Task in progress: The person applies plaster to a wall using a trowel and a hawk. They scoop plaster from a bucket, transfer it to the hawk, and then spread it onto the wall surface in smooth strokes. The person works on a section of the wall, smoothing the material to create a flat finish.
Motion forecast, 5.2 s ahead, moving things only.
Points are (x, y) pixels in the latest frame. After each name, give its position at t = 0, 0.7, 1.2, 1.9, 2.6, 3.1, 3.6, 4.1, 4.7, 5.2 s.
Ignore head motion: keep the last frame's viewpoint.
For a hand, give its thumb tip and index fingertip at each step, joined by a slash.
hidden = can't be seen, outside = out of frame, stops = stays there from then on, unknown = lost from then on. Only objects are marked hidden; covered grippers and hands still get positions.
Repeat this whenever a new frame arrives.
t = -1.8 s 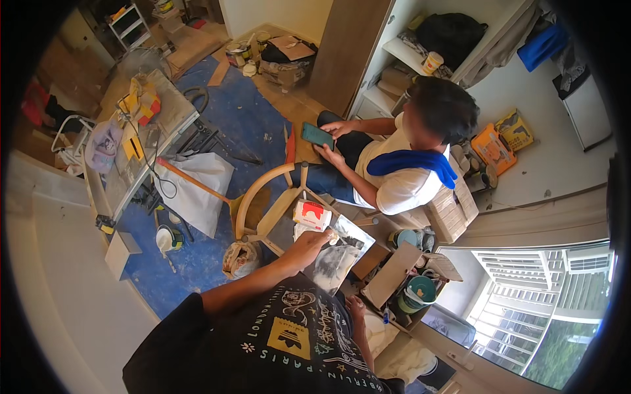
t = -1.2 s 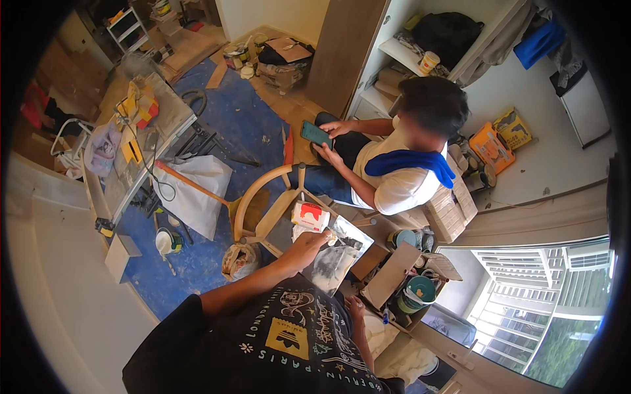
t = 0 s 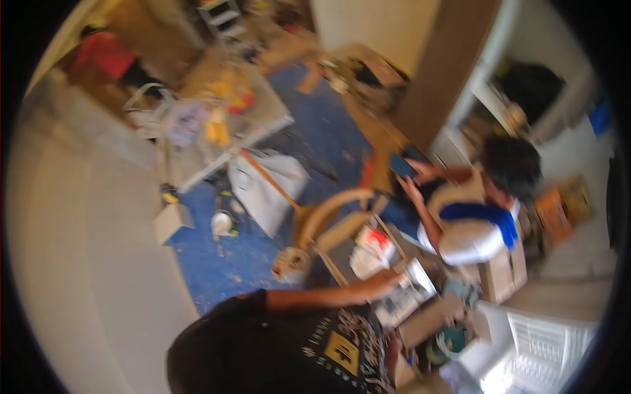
large rectangular metal plaster blade: (396, 305) (386, 304) (379, 309) (395, 303) (413, 312) (407, 309) (405, 311) (383, 309) (332, 293) (282, 279)
small metal plaster scraper: (418, 279) (412, 282) (410, 299) (420, 296) (435, 306) (433, 301) (431, 304) (418, 298) (365, 281) (339, 257)
green bucket with teal tub inside: (452, 341) (452, 341) (452, 341) (446, 364) (434, 392) (448, 361) (449, 363) (448, 344) stops
left hand: (405, 272)/(398, 288) (388, 276)/(385, 287) (400, 281)/(395, 288) (421, 281)/(408, 283) (442, 292)/(429, 289) (437, 286)/(425, 285) (434, 288)/(423, 290) (413, 283)/(404, 281) (347, 260)/(352, 269) (279, 250)/(290, 261)
right hand: (393, 330)/(393, 327) (376, 327)/(377, 323) (424, 355)/(422, 357) (433, 379)/(431, 376) outside (427, 369)/(428, 368) (427, 368)/(429, 368) (428, 359)/(429, 357) (371, 325)/(361, 320) (349, 275)/(351, 268)

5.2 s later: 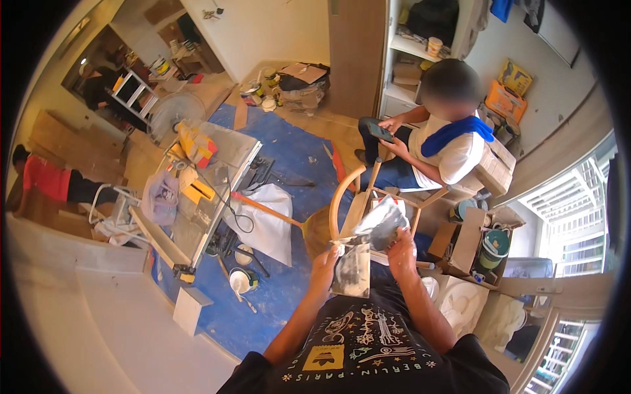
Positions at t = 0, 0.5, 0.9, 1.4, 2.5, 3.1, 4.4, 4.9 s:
large rectangular metal plaster blade: (351, 271) (351, 262) (351, 261) (259, 316) outside (166, 361) (108, 255) (98, 196)
small metal plaster scraper: (383, 223) (366, 237) (371, 229) (285, 262) (190, 378) (153, 355) (106, 238) (101, 182)
left hand: (334, 246)/(346, 252) (343, 258)/(344, 253) (338, 255)/(339, 258) (239, 333)/(242, 317) outside/(192, 393) (159, 366)/(159, 357) (103, 255)/(106, 249) (94, 192)/(98, 188)
right hand: (401, 230)/(397, 226) (365, 245)/(369, 232) (384, 224)/(380, 214) (295, 268)/(292, 242) (192, 380)/(184, 365) (165, 353)/(152, 360) (110, 252)/(112, 253) (122, 198)/(125, 201)

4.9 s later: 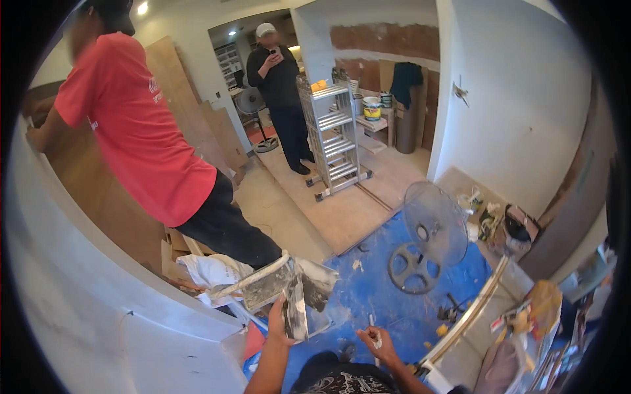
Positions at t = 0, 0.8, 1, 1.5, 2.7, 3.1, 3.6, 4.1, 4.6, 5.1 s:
large rectangular metal plaster blade: (297, 310) (321, 157) (331, 148) (358, 106) (407, 82) (406, 73) (418, 71) (422, 73) (417, 78) (418, 79)
small metal plaster scraper: (317, 283) (334, 144) (345, 139) (369, 101) (418, 88) (425, 87) (427, 88) (421, 80) (429, 76) (436, 61)
left hand: (283, 293)/(296, 288) (316, 147)/(326, 145) (324, 137)/(335, 139) (352, 98)/(356, 102) (407, 79)/(410, 83) (403, 71)/(407, 73) (417, 68)/(419, 71) (420, 71)/(421, 75) (416, 75)/(419, 78) (417, 76)/(420, 80)
right hand: (359, 335)/(367, 343) (380, 208)/(379, 221) (379, 191)/(376, 201) (376, 155)/(378, 162) (416, 88)/(415, 92) (426, 86)/(425, 89) (426, 87)/(428, 89) (419, 82)/(420, 78) (427, 78)/(431, 74) (435, 65)/(438, 59)

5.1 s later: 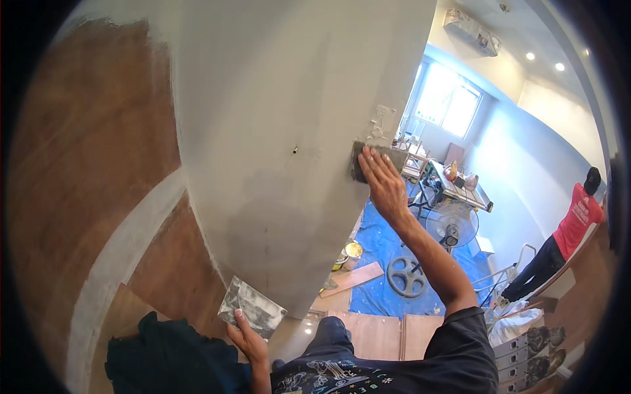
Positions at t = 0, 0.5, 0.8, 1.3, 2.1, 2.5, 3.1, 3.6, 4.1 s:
large rectangular metal plaster blade: (252, 309) (253, 311) (250, 314) (256, 311) (271, 301) (259, 301) stops
small metal plaster scraper: (378, 164) (386, 155) (366, 197) (387, 172) (274, 296) (361, 54) (316, 103) (367, 39) (340, 154)
left hand: (235, 313)/(235, 303) (234, 315)/(239, 310) (232, 317)/(232, 313) (236, 312)/(237, 307) (261, 294)/(268, 287) (238, 299)/(242, 289) stops
right hand: (378, 178)/(363, 154) (389, 168)/(374, 143) (367, 208)/(355, 188) (385, 187)/(375, 163) (298, 304)/(276, 291) (383, 76)/(364, 44) (333, 114)/(302, 99) (394, 52)/(362, 29) (350, 169)/(328, 145)

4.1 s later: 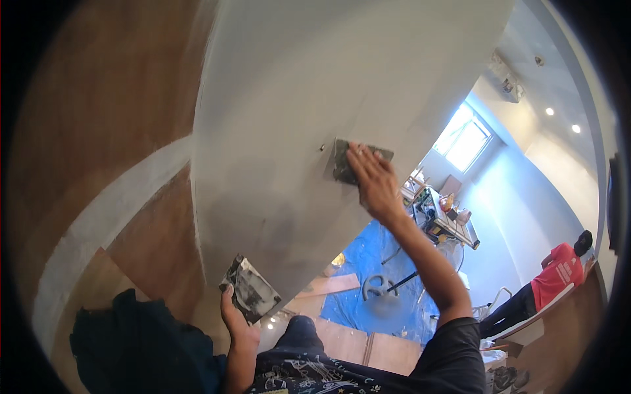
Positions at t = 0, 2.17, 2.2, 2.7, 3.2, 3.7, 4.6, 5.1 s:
small metal plaster scraper: (361, 163) (353, 233) (353, 240) (336, 231) (395, 173) (333, 250) (310, 256) (298, 271)
left hand: (229, 286)/(236, 274) (242, 279)/(253, 273) (242, 279)/(253, 273) (243, 280)/(254, 274) (240, 279)/(251, 272) (235, 283)/(246, 277) (232, 281)/(243, 274) (238, 274)/(243, 269)
right hand: (367, 179)/(352, 151) (354, 244)/(347, 219) (355, 247)/(349, 220) (344, 240)/(348, 205) (397, 190)/(386, 164) (336, 260)/(324, 245) (304, 260)/(304, 247) (306, 287)/(294, 266)

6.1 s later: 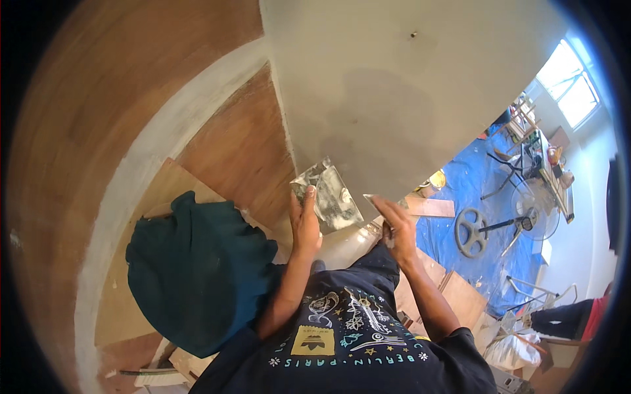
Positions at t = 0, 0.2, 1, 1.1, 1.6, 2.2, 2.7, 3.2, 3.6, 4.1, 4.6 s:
large rectangular metal plaster blade: (327, 197) (326, 199) (320, 262) (321, 261) (307, 221) (260, 195) (292, 237) (297, 245) (295, 253) (291, 244) (296, 252)
small metal plaster scraper: (380, 205) (365, 199) (364, 243) (362, 241) (354, 220) (326, 212) (299, 174) (289, 164) (293, 168) (295, 175) (289, 169)
left hand: (309, 189)/(312, 180) (317, 194)/(316, 186) (311, 250)/(315, 248) (312, 250)/(315, 246) (296, 215)/(295, 210) (252, 201)/(237, 193) (286, 237)/(273, 241) (290, 244)/(277, 249) (288, 255)/(271, 256) (283, 243)/(271, 247) (288, 252)/(274, 257)
right hand: (388, 225)/(376, 201) (374, 216)/(360, 198) (373, 242)/(367, 239) (369, 241)/(365, 238) (369, 235)/(350, 216) (333, 219)/(329, 207) (300, 172)/(301, 171) (291, 160)/(291, 159) (292, 163)/(292, 163) (296, 169)/(296, 169) (289, 165)/(289, 164)

